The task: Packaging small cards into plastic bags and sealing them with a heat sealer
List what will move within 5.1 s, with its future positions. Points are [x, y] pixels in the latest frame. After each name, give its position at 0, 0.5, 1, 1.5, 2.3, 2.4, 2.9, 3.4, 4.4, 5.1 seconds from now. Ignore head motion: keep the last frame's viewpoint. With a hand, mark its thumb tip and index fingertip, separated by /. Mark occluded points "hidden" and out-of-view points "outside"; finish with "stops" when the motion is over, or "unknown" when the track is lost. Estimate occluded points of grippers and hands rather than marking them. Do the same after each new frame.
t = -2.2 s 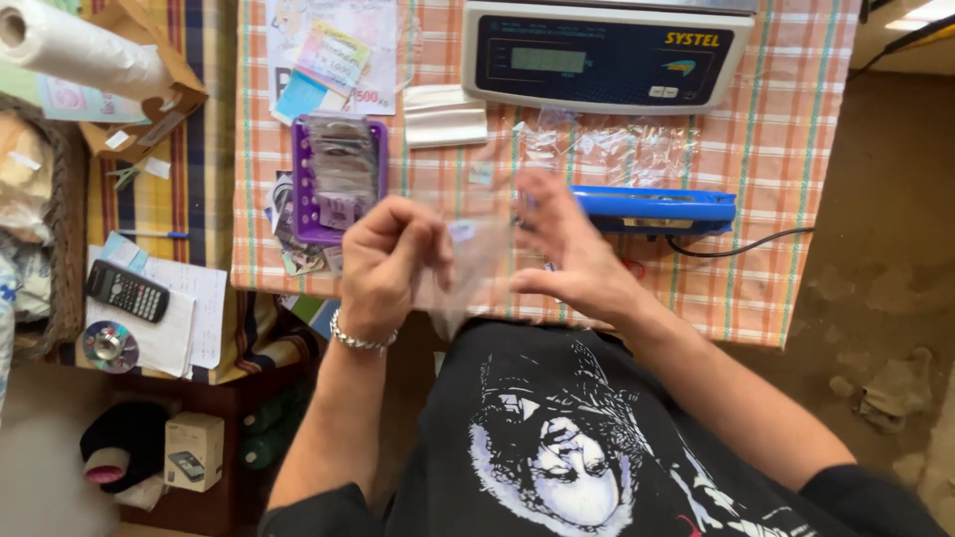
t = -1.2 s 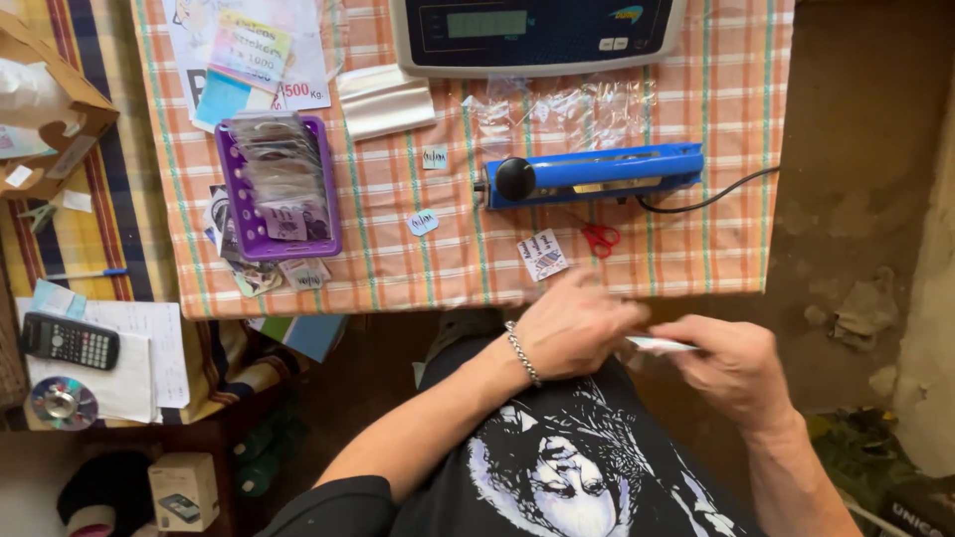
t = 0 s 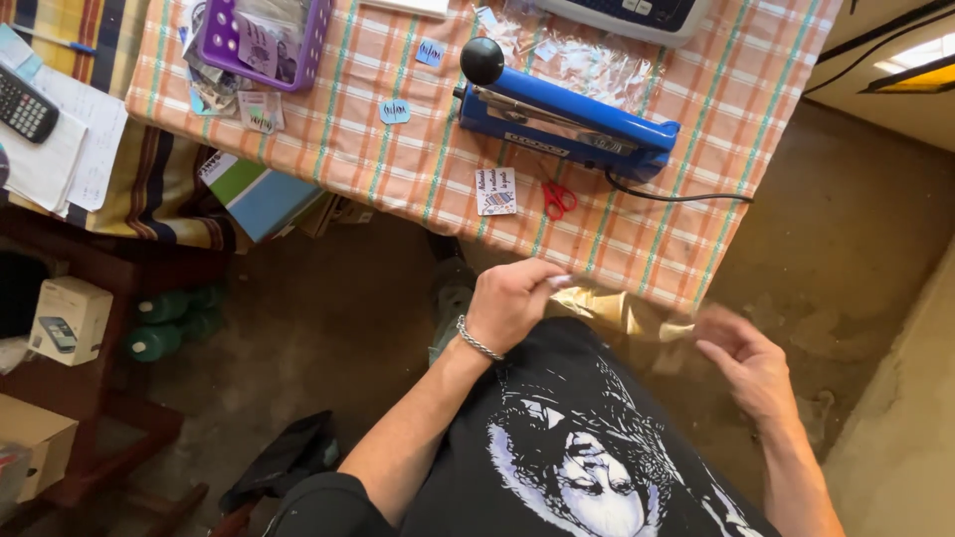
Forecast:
clear plastic bag: [627, 310] [604, 284] [614, 296] [609, 291] [608, 277] [596, 272] [465, 230] [386, 188] [430, 152] [349, 226]
small white printed card: [495, 191] [495, 191] [495, 191] [495, 191] [502, 196] [492, 184] [426, 151] [352, 127] [345, 80] [316, 229]
left hand: [564, 279]/[566, 277] [616, 317]/[601, 285] [598, 301]/[591, 304] [589, 302]/[581, 302] [482, 193]/[494, 171] [478, 190]/[487, 172] [425, 171]/[406, 141] [316, 126]/[330, 143] [345, 94]/[332, 87] [280, 224]/[290, 214]
right hand: [700, 343]/[714, 317] [622, 301]/[631, 289] [649, 287]/[641, 284] [623, 309]/[644, 279] [687, 290]/[687, 289] [671, 285]/[668, 278] [457, 177]/[451, 176] [381, 134]/[385, 152] [448, 107]/[434, 99] [333, 216]/[352, 220]

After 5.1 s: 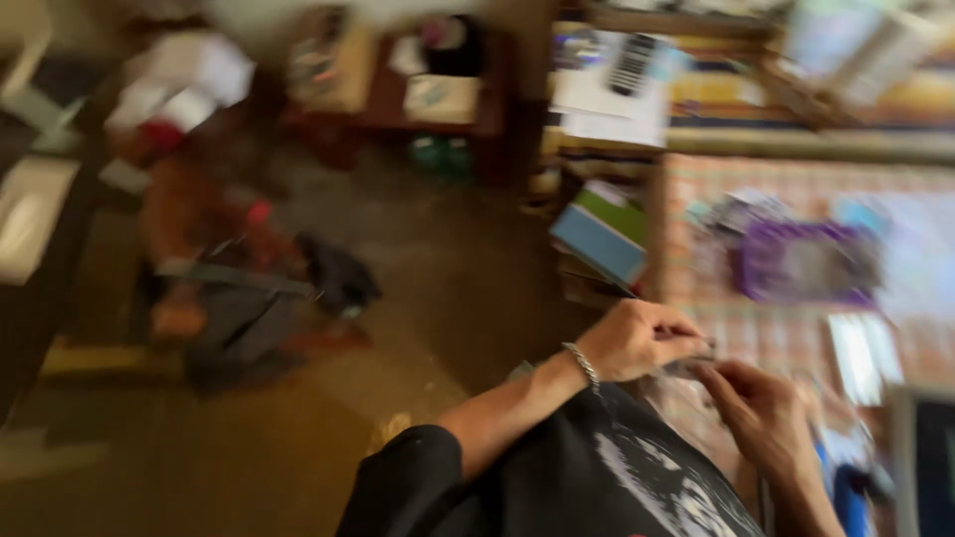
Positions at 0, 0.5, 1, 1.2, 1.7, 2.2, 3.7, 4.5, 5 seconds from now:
clear plastic bag: [701, 391] [648, 372] [689, 357] [732, 377] [838, 446] [894, 453] [861, 461] [786, 458] [790, 506]
small white printed card: [689, 362] [648, 335] [736, 310] [770, 327] [872, 324] outside [919, 452] [806, 477] [835, 501]
left hand: [702, 348]/[702, 346] [647, 320]/[651, 319] [662, 301]/[664, 287] [736, 323]/[727, 319] [836, 330]/[858, 303] outside [881, 409]/[896, 428] [799, 437]/[809, 428] [790, 232]/[781, 241]
right hand: [701, 372]/[692, 381] [670, 338]/[671, 351] [751, 328]/[745, 349] [781, 351]/[771, 366] [862, 450]/[856, 444] [882, 482]/[907, 460] [876, 467]/[871, 461] [810, 500]/[812, 490] outside/[810, 534]

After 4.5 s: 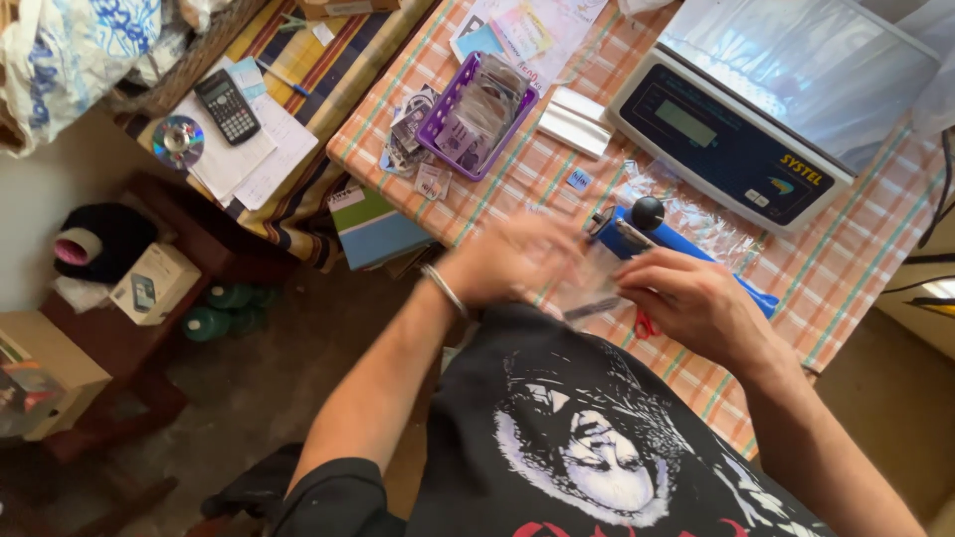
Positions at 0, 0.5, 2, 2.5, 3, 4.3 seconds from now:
clear plastic bag: [585, 291] [620, 314] [610, 287] [671, 241] [708, 224] [808, 224]
small white printed card: [592, 309] [616, 317] hidden [656, 229] [711, 211] [748, 238]
left hand: [573, 273]/[572, 255] [443, 117]/[447, 127] [517, 182]/[537, 184] [612, 273]/[610, 273] [535, 257]/[553, 250] [719, 289]/[752, 200]
right hand: [622, 296]/[615, 291] [645, 326]/[644, 317] [611, 292]/[611, 271] [736, 234]/[744, 229] [763, 252]/[759, 242] [876, 263]/[894, 258]

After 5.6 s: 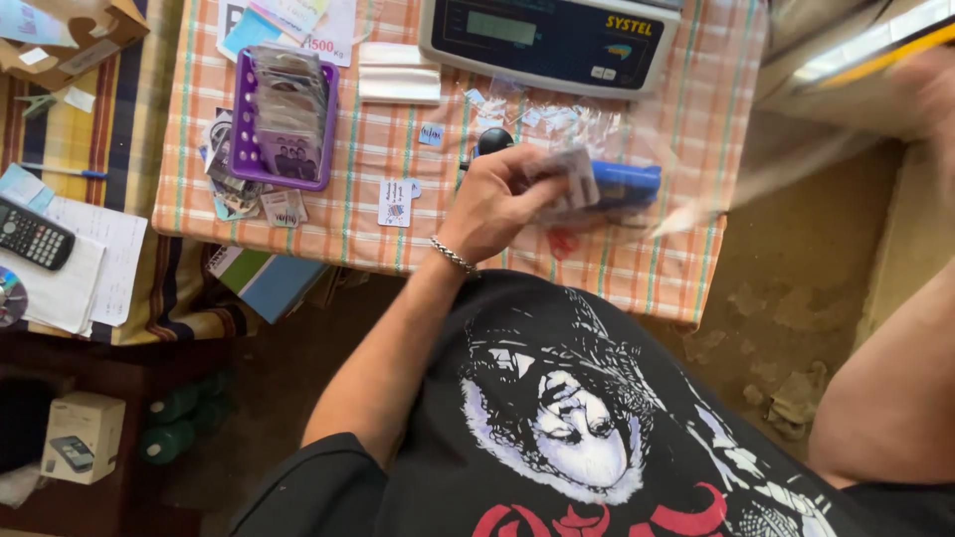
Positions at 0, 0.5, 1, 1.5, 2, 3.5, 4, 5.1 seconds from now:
clear plastic bag: [671, 172] [570, 204] [541, 224] [530, 219] [533, 216] [443, 195] [406, 123] [548, 128]
small white printed card: [567, 179] [571, 151] [552, 171] [565, 193] [574, 197] [348, 170] [353, 189] [542, 182]
left hand: [569, 178]/[562, 178] [552, 193]/[531, 146] [528, 196]/[531, 197] [527, 208]/[526, 205] [531, 205]/[532, 207] [336, 169]/[331, 167] [351, 206]/[336, 203] [544, 196]/[545, 198]
right hand: [832, 166]/[848, 94] [585, 190]/[584, 192] [560, 209]/[561, 217] [562, 203]/[564, 199] [560, 210]/[556, 204] [560, 222]/[556, 199] [460, 52]/[464, 43] [524, 87]/[494, 61]

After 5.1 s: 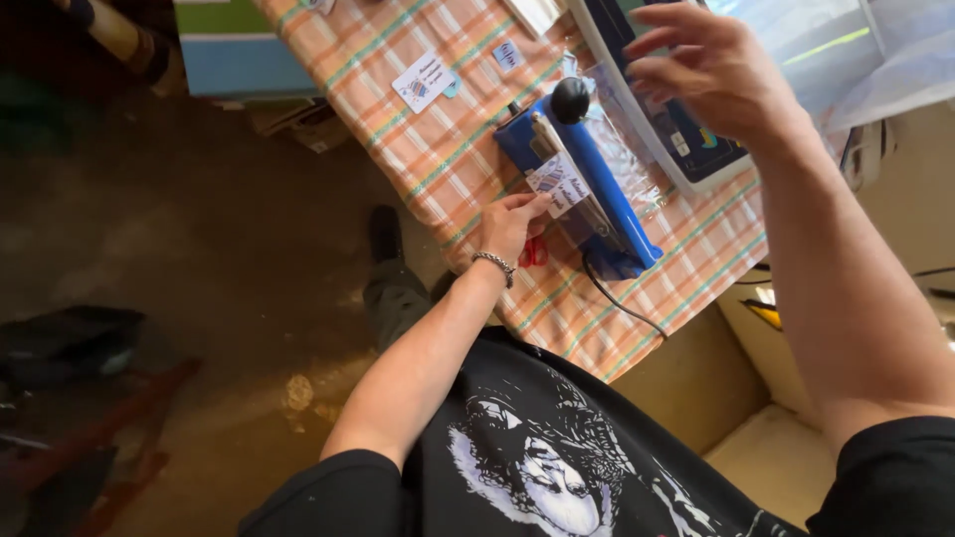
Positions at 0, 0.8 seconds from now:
clear plastic bag: [604, 142] [601, 166]
right hand: [638, 69]/[633, 23] [562, 108]/[557, 95]

